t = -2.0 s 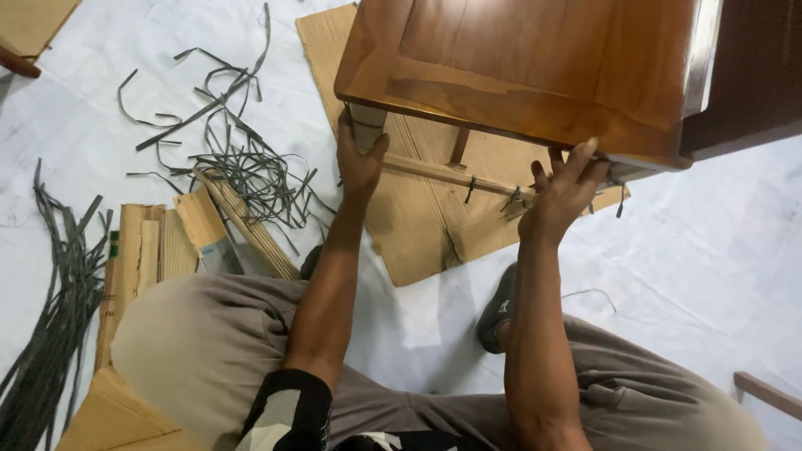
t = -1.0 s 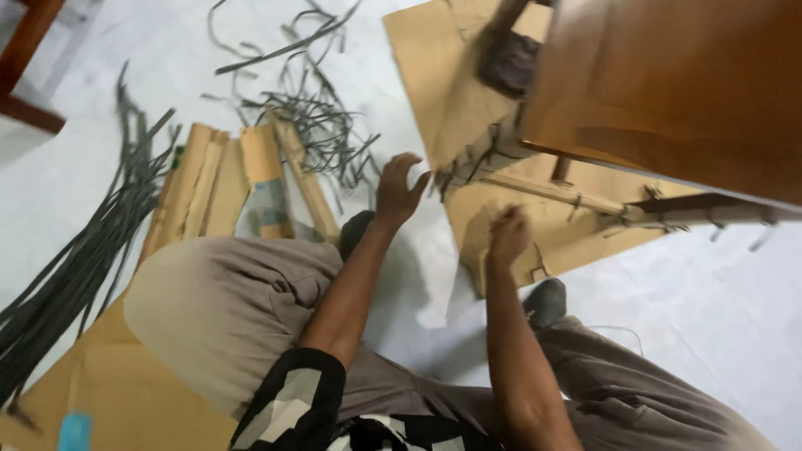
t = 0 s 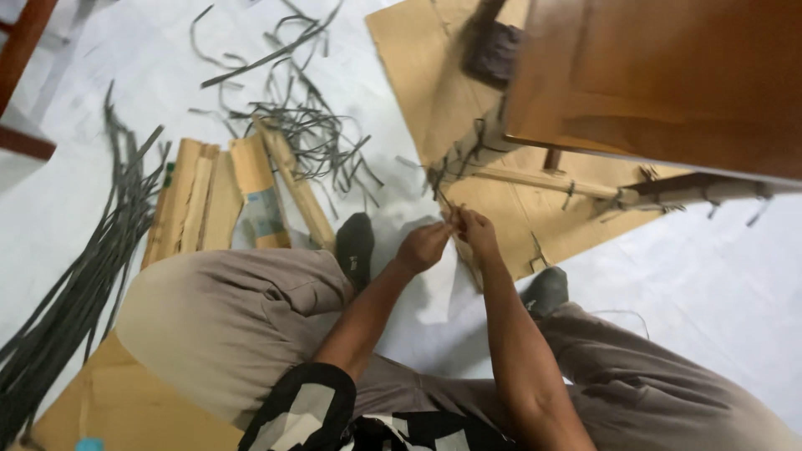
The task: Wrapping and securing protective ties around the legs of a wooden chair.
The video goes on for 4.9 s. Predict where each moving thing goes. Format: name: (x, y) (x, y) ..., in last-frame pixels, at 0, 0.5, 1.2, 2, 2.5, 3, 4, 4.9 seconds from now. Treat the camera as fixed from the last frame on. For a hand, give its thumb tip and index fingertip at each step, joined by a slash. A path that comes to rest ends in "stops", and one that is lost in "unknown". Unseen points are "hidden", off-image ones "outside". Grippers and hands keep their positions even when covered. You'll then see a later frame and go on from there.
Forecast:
short dark tie strip: (445, 204) (510, 214) (516, 202) (508, 207) (520, 199) stops
left hand: (449, 234)/(455, 229) (489, 259)/(488, 261) (508, 193)/(503, 192) (517, 181)/(509, 187) (513, 175)/(503, 191) (519, 188)/(511, 178) (523, 188)/(510, 192) (517, 198)/(507, 195)
right hand: (461, 210)/(457, 213) (509, 220)/(509, 228) (520, 211)/(515, 208) (510, 206)/(514, 207) (532, 203)/(523, 208) (548, 174)/(537, 178) (508, 211)/(525, 192) (517, 206)/(522, 198)

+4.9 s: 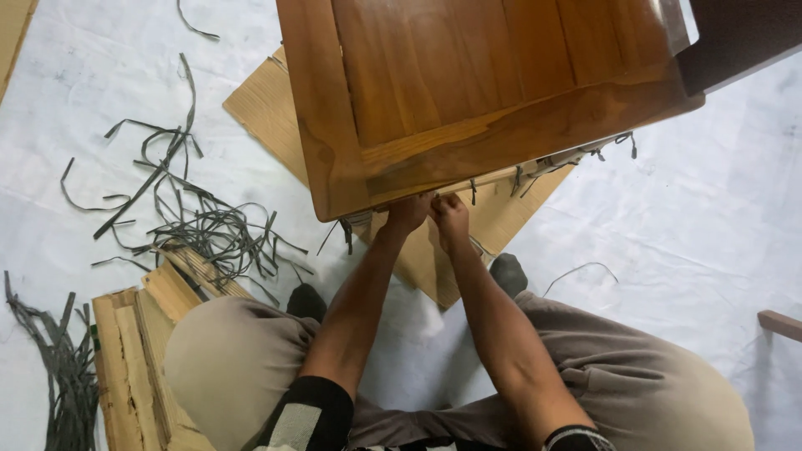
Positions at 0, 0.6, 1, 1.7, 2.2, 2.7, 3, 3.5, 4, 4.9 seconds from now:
left hand: (434, 193)/(425, 194) (434, 192)/(428, 191) (432, 191)/(429, 187) (437, 183)/(425, 191) (434, 180)/(424, 194) (437, 179)/(432, 182) (431, 172)/(421, 183) (419, 169)/(414, 183) (416, 174)/(417, 177) (426, 182)/(420, 186)
right hand: (435, 202)/(439, 192) (437, 206)/(441, 208) (434, 196)/(434, 197) (440, 190)/(439, 190) (435, 192)/(435, 192) (443, 186)/(441, 188) (441, 190)/(443, 191) (442, 197)/(444, 204) (436, 201)/(436, 204) (432, 186)/(431, 187)

